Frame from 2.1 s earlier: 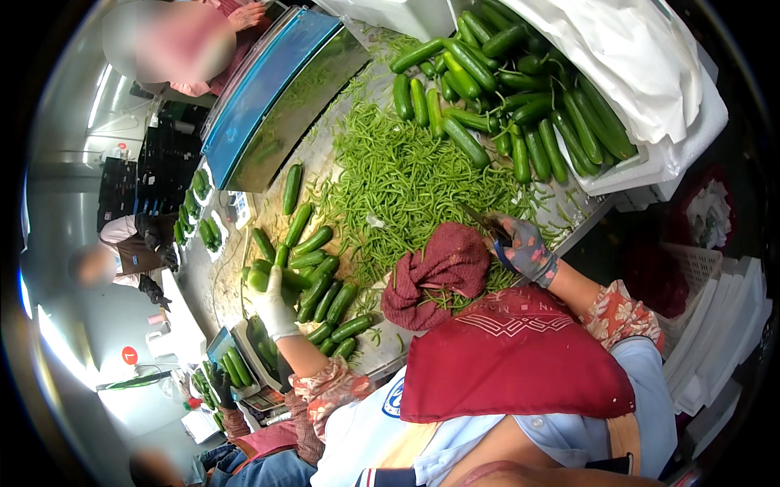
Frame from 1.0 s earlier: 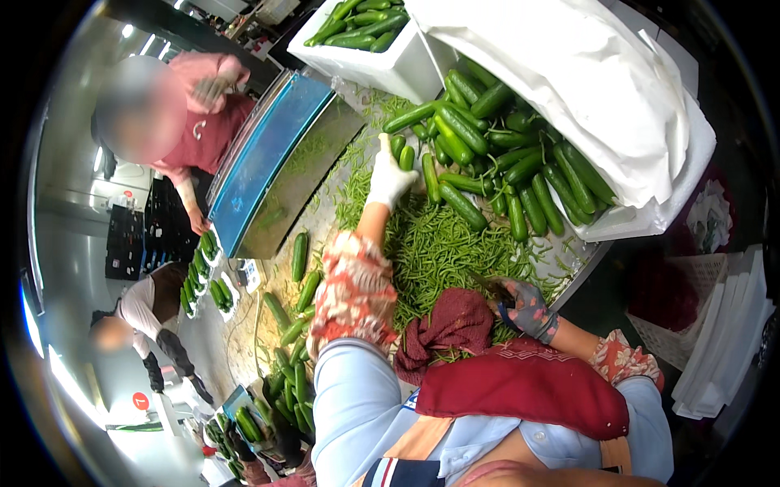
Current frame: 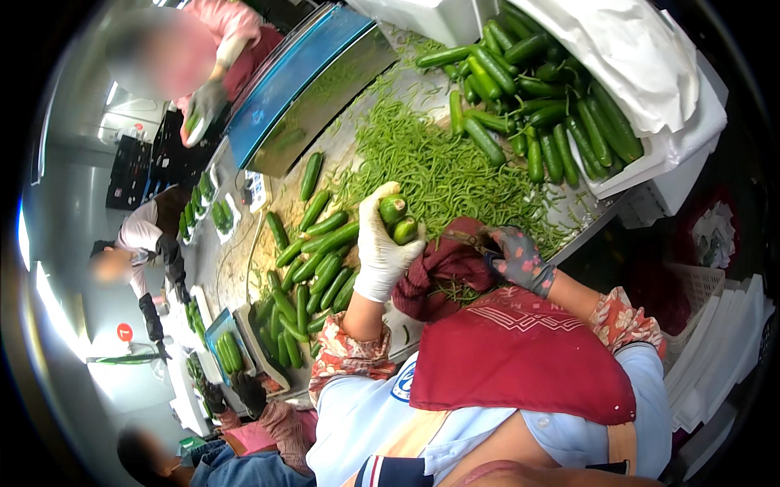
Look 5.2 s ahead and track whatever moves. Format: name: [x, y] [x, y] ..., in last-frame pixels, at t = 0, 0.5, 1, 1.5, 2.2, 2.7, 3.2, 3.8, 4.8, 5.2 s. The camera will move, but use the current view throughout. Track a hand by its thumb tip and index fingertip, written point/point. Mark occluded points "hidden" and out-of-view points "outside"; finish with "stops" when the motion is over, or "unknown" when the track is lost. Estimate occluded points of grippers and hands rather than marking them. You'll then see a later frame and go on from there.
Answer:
blue-handled scissors: [484, 250] [484, 226] [462, 239] [483, 239] [457, 246] [464, 244] [463, 238] [485, 229] [488, 236] [483, 238]
dark red cloth: [448, 265] [462, 256] [454, 263] [462, 257] [459, 268] [458, 270] [465, 262] [456, 263] stops
pair of green cucumbers: [397, 218] [427, 246] [454, 260] [440, 252] [445, 253] [445, 255] [452, 253] [393, 228] [428, 212] [426, 213]
left hand: [417, 226]/[393, 187] [435, 264]/[425, 217] [459, 271]/[449, 237] [449, 268]/[438, 232] [452, 262]/[439, 233] [448, 261]/[440, 236] [460, 262]/[446, 231] [376, 208]/[376, 186] [404, 194]/[416, 191] [399, 195]/[410, 192]
right hand: [484, 245]/[486, 219] [484, 236]/[488, 208] [459, 256]/[459, 227] [467, 247]/[469, 222] [458, 268]/[451, 238] [462, 259]/[459, 239] [456, 248]/[459, 223] [483, 242]/[481, 213] [495, 240]/[487, 212] [486, 248]/[478, 216]

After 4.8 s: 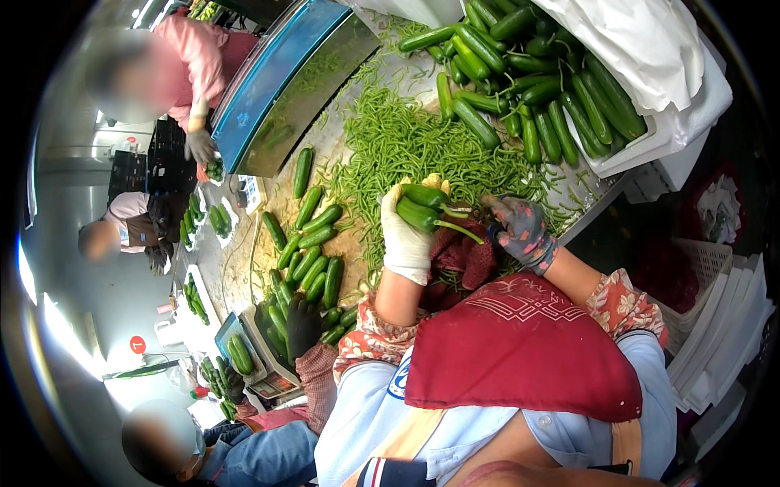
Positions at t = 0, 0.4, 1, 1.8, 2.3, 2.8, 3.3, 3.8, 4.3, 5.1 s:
blue-handled scissors: [486, 224] [481, 226] [504, 216] [524, 209] [499, 174] [492, 173] [506, 196] [511, 218] [510, 222] [521, 226]
pair of green cucumbers: [420, 205] [419, 205] [280, 233] hidden hidden hidden hidden hidden hidden hidden
pair of cucumbers, one dark and one light: hidden hidden [470, 58] [472, 64] [452, 142] [444, 185] [421, 197] [416, 211] [419, 213] [447, 223]
left hand: [395, 186]/[408, 181] [390, 187]/[402, 183] [305, 226]/[288, 208] [468, 84]/[482, 50] [462, 123]/[463, 132] [417, 172]/[451, 162] [401, 195]/[429, 166] [395, 208]/[436, 175] [403, 214]/[437, 178] [447, 250]/[453, 203]
right hand: [493, 228]/[484, 199] [484, 237]/[474, 204] [500, 231]/[497, 205] [529, 215]/[519, 205] [509, 183]/[495, 171] [498, 179]/[473, 173] [516, 190]/[491, 191] [513, 198]/[510, 228] [522, 206]/[496, 222] [516, 240]/[513, 212]

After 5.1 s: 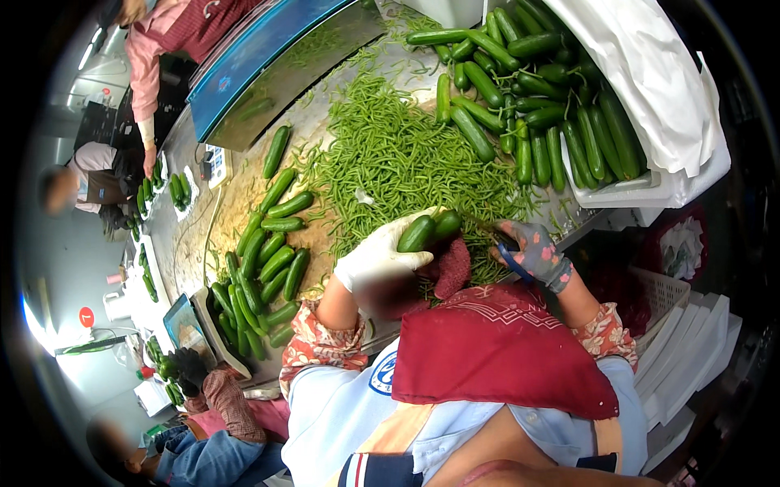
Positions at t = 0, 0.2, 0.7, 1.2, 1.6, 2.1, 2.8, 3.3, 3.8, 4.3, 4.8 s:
blue-handled scissors: [501, 242] [498, 245] [503, 225] [498, 235] [509, 236] [501, 240] [505, 232] [458, 209] [477, 206] [480, 229] [513, 188]
pair of cucumbers, one dark and one light: [429, 230] [431, 225] [296, 259] hidden hidden hidden hidden hidden hidden hidden hidden
pair of green cucumbers: [475, 125] [475, 125] [475, 125] [476, 131] [453, 135] [436, 203] [418, 191] [448, 222] [453, 225] [284, 244] hidden
left hand: [427, 259]/[438, 210] [433, 254]/[436, 204] [322, 270]/[305, 242] [458, 135]/[481, 105] [448, 159]/[453, 109] [440, 231]/[438, 168] [407, 173]/[448, 165] [435, 174]/[463, 186] [452, 179]/[478, 194] [306, 241]/[277, 219] [428, 110]/[418, 95]
right hand: [495, 256]/[494, 227] [492, 260]/[490, 237] [501, 236]/[490, 219] [491, 255]/[487, 227] [512, 235]/[504, 231] [494, 251]/[493, 219] [516, 224]/[496, 212] [454, 225]/[461, 186] [475, 202]/[462, 191] [478, 240]/[479, 215] [513, 181]/[523, 162]

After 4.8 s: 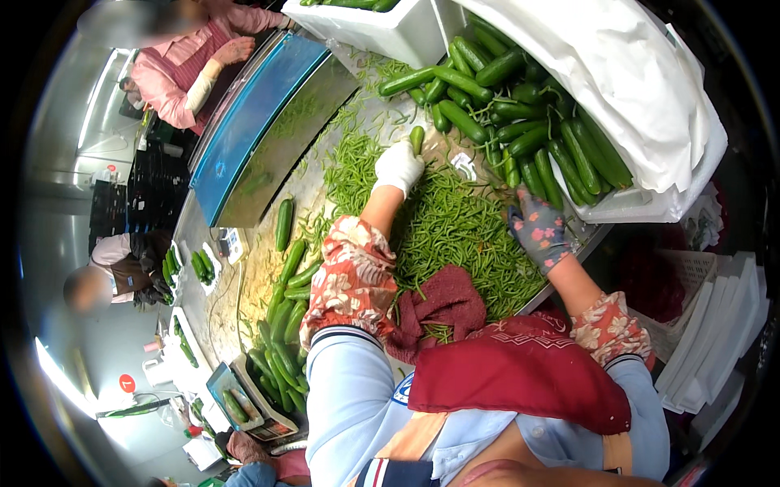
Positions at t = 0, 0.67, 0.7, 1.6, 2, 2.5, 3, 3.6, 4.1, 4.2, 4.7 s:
blue-handled scissors: [514, 219] [495, 269] [487, 273] [497, 273] [490, 281] [464, 311] [449, 278] [444, 313] [437, 249] [446, 257] [442, 318]
dark red cloth: [436, 310] [436, 310] [436, 310] [436, 310] [436, 310] [436, 310] [400, 334] [404, 335] [429, 306] [430, 309] [418, 330]
light green cucumber: [416, 142] [346, 306] stops
pair of bright green cucumbers: [513, 173] [455, 237] [452, 240] [428, 256] [433, 251] [371, 307] [426, 312] [415, 324] [394, 327] [388, 324] [374, 303]
left hand: [419, 157]/[407, 142] [420, 227]/[451, 211] [426, 234]/[454, 215] [418, 239]/[438, 222] [419, 234]/[438, 218] [357, 301]/[389, 271] [428, 301]/[434, 286] [407, 306]/[424, 293] [376, 314]/[406, 291] [370, 311]/[395, 287] [399, 298]/[380, 282]
right hand: [513, 212]/[520, 190] [491, 280]/[480, 248] [485, 283]/[476, 250] [502, 280]/[494, 247] [487, 289]/[483, 258] [473, 312]/[458, 292] [446, 293]/[439, 252] [447, 328]/[433, 297] [436, 267]/[427, 234] [443, 275]/[434, 243] [439, 323]/[423, 303]

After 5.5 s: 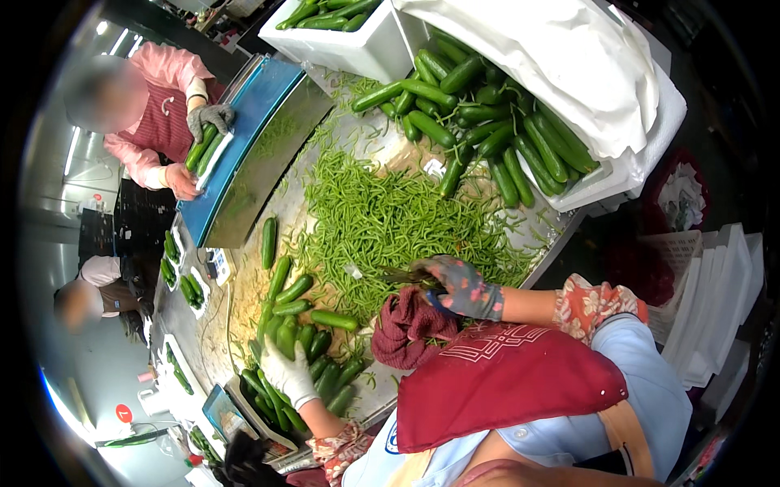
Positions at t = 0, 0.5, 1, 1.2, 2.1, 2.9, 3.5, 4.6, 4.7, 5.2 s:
blue-handled scissors: [420, 281] [477, 264] [481, 257] [492, 252] [468, 258] [466, 210] [440, 226] [481, 265] [481, 271] [477, 273]
bunch of green cucumbers: [430, 128] [430, 128] [441, 121] [434, 134] [421, 254] [397, 270] [404, 282] [395, 295] [400, 298] [407, 301]
left hand: [293, 344]/[271, 330] [415, 142]/[410, 96] [434, 124]/[434, 89] [426, 138]/[422, 109] [420, 267]/[401, 229] [389, 251]/[419, 242] [396, 280]/[422, 251] [369, 292]/[407, 273] [372, 297]/[412, 283] [378, 291]/[420, 282]
right hand: [424, 295]/[410, 263] [485, 270]/[467, 255] [496, 259]/[482, 259] [487, 263]/[481, 242] [464, 276]/[460, 240] [457, 217]/[445, 212] [444, 244]/[441, 211] [484, 249]/[467, 264] [484, 249]/[470, 263] [478, 253]/[478, 281]

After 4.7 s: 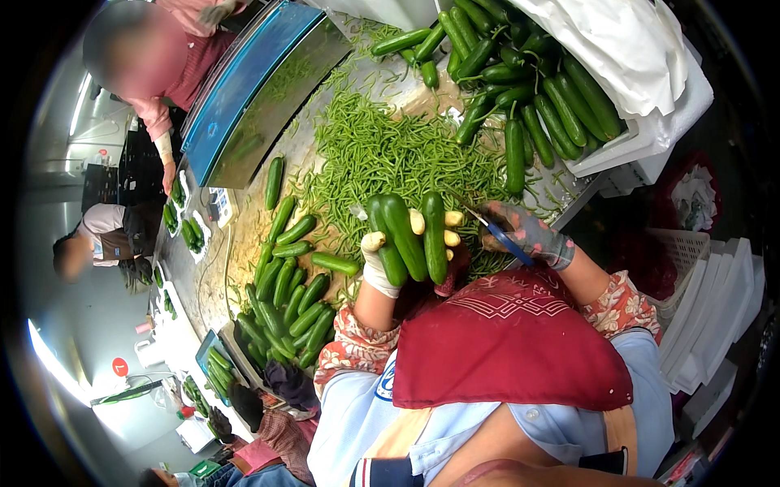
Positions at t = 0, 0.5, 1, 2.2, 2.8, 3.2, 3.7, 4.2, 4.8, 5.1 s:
blue-handled scissors: [491, 225] [487, 226] [490, 210] [461, 197] [462, 192] [470, 200] [457, 197] [464, 192] [460, 194] [450, 195]
bunch of green cucumbers: [406, 237] [414, 241] [404, 219] [414, 204] [414, 203] [413, 199] [414, 193] [413, 188] [417, 189] [409, 191]
left hand: [376, 236]/[420, 225] [383, 231]/[428, 225] [373, 207]/[414, 190] [387, 195]/[413, 178] [388, 193]/[414, 176] [388, 190]/[412, 170] [391, 186]/[409, 167] [385, 184]/[404, 159] [389, 187]/[406, 162] [382, 191]/[399, 167]
right hand: [495, 204]/[481, 214] [490, 206]/[488, 234] [492, 223]/[478, 208] [443, 215]/[444, 181] [445, 209]/[444, 184] [459, 198]/[447, 185] [453, 204]/[447, 207] [447, 216]/[446, 190] [444, 214]/[444, 193] [432, 212]/[437, 192]

